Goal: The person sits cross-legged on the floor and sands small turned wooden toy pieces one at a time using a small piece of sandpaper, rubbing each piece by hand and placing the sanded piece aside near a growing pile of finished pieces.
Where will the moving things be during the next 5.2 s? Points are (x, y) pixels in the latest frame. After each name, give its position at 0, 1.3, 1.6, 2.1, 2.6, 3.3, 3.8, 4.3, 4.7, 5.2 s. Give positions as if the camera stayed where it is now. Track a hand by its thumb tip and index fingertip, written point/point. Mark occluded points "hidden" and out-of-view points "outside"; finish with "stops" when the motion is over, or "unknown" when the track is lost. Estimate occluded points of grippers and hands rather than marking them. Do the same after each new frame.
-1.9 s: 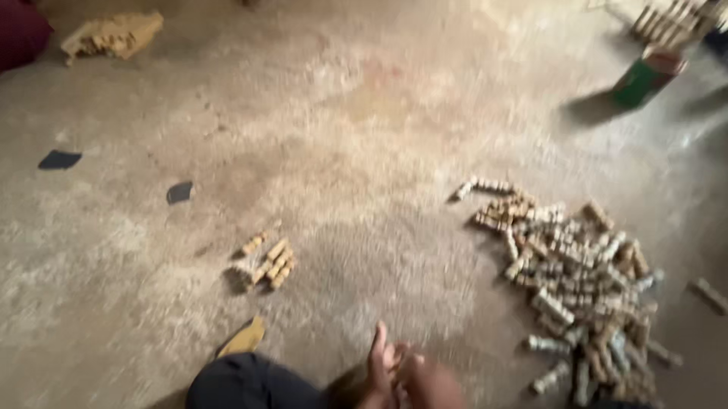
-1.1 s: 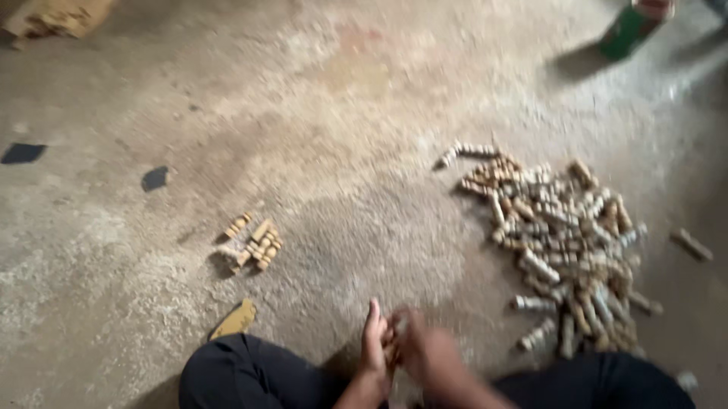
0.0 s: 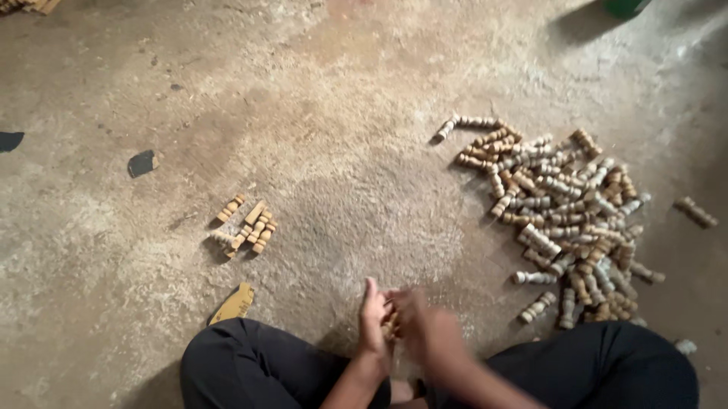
tan turned wooden spindle: (392, 322) (389, 320) (394, 318) (398, 320) (402, 317) (395, 322) (403, 320) (403, 321) (406, 325) (408, 325)
small grey sandpaper piece: hidden hidden hidden hidden (397, 311) (399, 313) (400, 314) (397, 317) (395, 327) (399, 324)
left hand: (367, 282)/(399, 295) (368, 283)/(402, 298) (368, 284)/(400, 297) (371, 280)/(404, 297) (371, 279)/(402, 296) (369, 281)/(399, 296) (372, 288)/(400, 305) (367, 286)/(402, 301) (371, 292)/(412, 313) (371, 291)/(413, 310)
right hand: (407, 321)/(406, 297) (396, 330)/(401, 313) (399, 326)/(402, 312) (405, 324)/(411, 307) (402, 330)/(407, 308) (400, 329)/(404, 314) (399, 335)/(403, 319) (393, 346)/(394, 336) (392, 355)/(395, 344) (406, 327)/(414, 325)

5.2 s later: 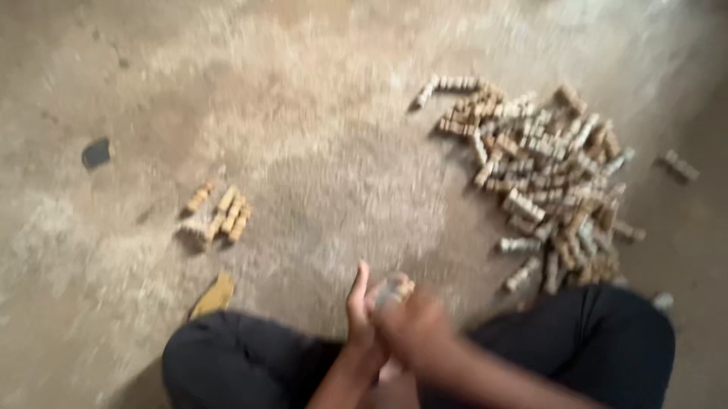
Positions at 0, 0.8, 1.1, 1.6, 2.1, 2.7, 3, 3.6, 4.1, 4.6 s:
tan turned wooden spindle: (396, 298) (383, 297) (381, 300) (368, 298) (379, 299) (374, 293) (381, 292) (401, 294) (390, 292) (387, 292)
small grey sandpaper piece: (387, 298) (374, 320) (370, 327) (379, 307) (363, 317) (392, 284) (404, 284) hidden hidden (377, 309)
left hand: (357, 266)/(400, 282) (344, 270)/(387, 278) (339, 269)/(388, 277) (334, 268)/(379, 280) (342, 272)/(383, 286) (347, 267)/(378, 270) (363, 271)/(391, 265) (370, 268)/(411, 282) (360, 267)/(404, 273) (351, 271)/(396, 275)
right hand: (394, 300)/(402, 297) (385, 334)/(392, 322) (385, 323)/(386, 320) (389, 319)/(392, 314) (387, 317)/(389, 308) (378, 326)/(381, 315) (384, 313)/(389, 300) (388, 308)/(385, 294) (396, 308)/(395, 297) (381, 305)/(388, 298)

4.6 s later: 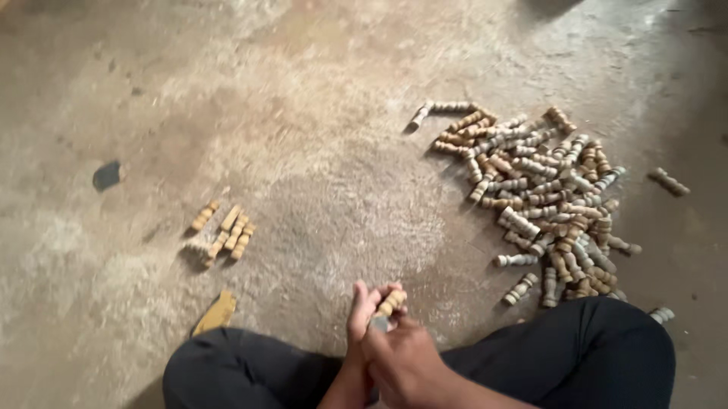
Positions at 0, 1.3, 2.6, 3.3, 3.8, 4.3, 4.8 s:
tan turned wooden spindle: (388, 307) (375, 308) (372, 309) (384, 304) (377, 309) (384, 304) (381, 305)
left hand: (353, 286)/(396, 289) (348, 279)/(388, 276) (351, 284)/(391, 290) (356, 283)/(394, 285) (355, 284)/(389, 278) (355, 281)/(396, 282) (350, 284)/(396, 286)
right hand: (382, 320)/(389, 312) (384, 318)/(384, 310) (380, 320)/(385, 307) (381, 337)/(383, 325) (388, 315)/(391, 305) (377, 335)/(378, 324) (383, 326)/(382, 315)

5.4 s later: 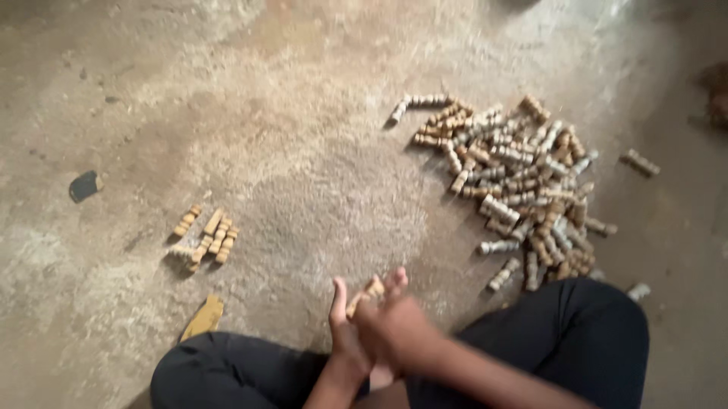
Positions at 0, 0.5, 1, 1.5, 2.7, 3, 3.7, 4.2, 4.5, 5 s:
tan turned wooden spindle: (364, 298) (365, 296) (361, 299) (357, 293) (359, 300) (369, 305) (364, 310) (292, 276) (244, 253) (229, 257)
small grey sandpaper piece: hidden hidden hidden hidden hidden hidden hidden (379, 295) (365, 326) (365, 331)
left hand: (335, 277)/(380, 274) (336, 277)/(375, 278) (345, 275)/(379, 271) (338, 277)/(372, 274) (332, 279)/(373, 280) (351, 279)/(381, 291) (343, 277)/(357, 262) (275, 256)/(277, 263) (270, 249)/(197, 246) (276, 266)/(249, 249)
right hand: (364, 324)/(368, 314) (364, 324)/(370, 314) (369, 319)/(375, 309) (363, 327)/(368, 317) (369, 313)/(368, 301) (371, 300)/(379, 293) (374, 320)/(369, 306) (386, 318)/(384, 307) (373, 352)/(371, 340) (369, 364)/(370, 352)

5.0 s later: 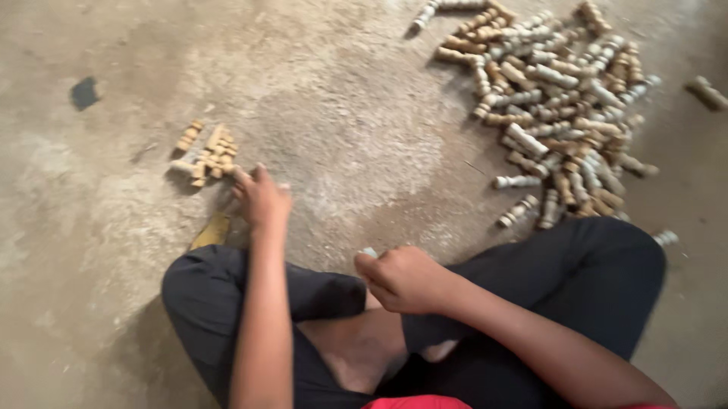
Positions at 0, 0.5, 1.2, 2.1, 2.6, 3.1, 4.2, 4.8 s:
tan turned wooden spindle: (235, 174) (207, 207) stops
small grey sandpaper piece: (369, 254) (360, 264) hidden (323, 255) (341, 249) (360, 243) (401, 215) (444, 174)
handful of turned wooden spindles: hidden hidden (534, 139) (553, 136) (526, 80) (424, 141) stops
whitish turned wooden spindle: hidden hidden hidden hidden hidden hidden (381, 197) (361, 212)
left hand: (284, 187)/(257, 168) (450, 165)/(451, 120) (532, 186)/(568, 136) (551, 164)/(585, 137) (516, 101)/(529, 49) (414, 154)/(435, 130) (382, 200)/(370, 171) (360, 211)/(360, 196)
right hand: (370, 286)/(373, 274) (365, 298)/(359, 288) (352, 313)/(349, 306) (358, 305)/(355, 298) (350, 275)/(340, 265) (368, 274)/(361, 266) (417, 235)/(404, 221) (433, 203)/(426, 174)

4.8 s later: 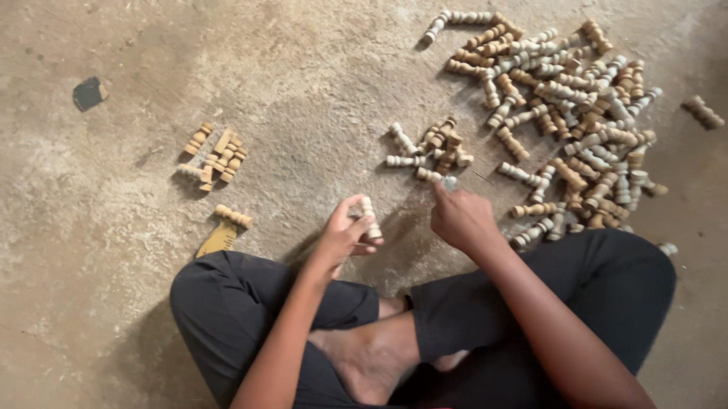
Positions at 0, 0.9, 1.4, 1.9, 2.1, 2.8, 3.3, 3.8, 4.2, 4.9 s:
small grey sandpaper piece: (448, 183) (407, 218) (419, 186) (408, 188) (382, 214) (383, 212) (387, 206) (391, 197) (390, 206) (393, 205)
whitish turned wooden spindle: (370, 218) (323, 205) (351, 208) (380, 210) (382, 207) (371, 228) (375, 228) (371, 226) (368, 235) (365, 237)
left hand: (369, 217)/(368, 203) (330, 199)/(321, 228) (260, 155)/(242, 176) (362, 182)/(390, 204) (365, 185)/(393, 204) (340, 195)/(387, 207) (336, 192)/(387, 205) (327, 197)/(379, 204) (326, 202)/(383, 207) (324, 208)/(379, 211)
right hand: (438, 210)/(431, 183) (422, 222)/(402, 206) (433, 202)/(419, 186) (413, 190)/(410, 184) (396, 210)/(388, 208) (399, 222)/(381, 209) (392, 231)/(380, 217) (405, 227)/(388, 210) stops

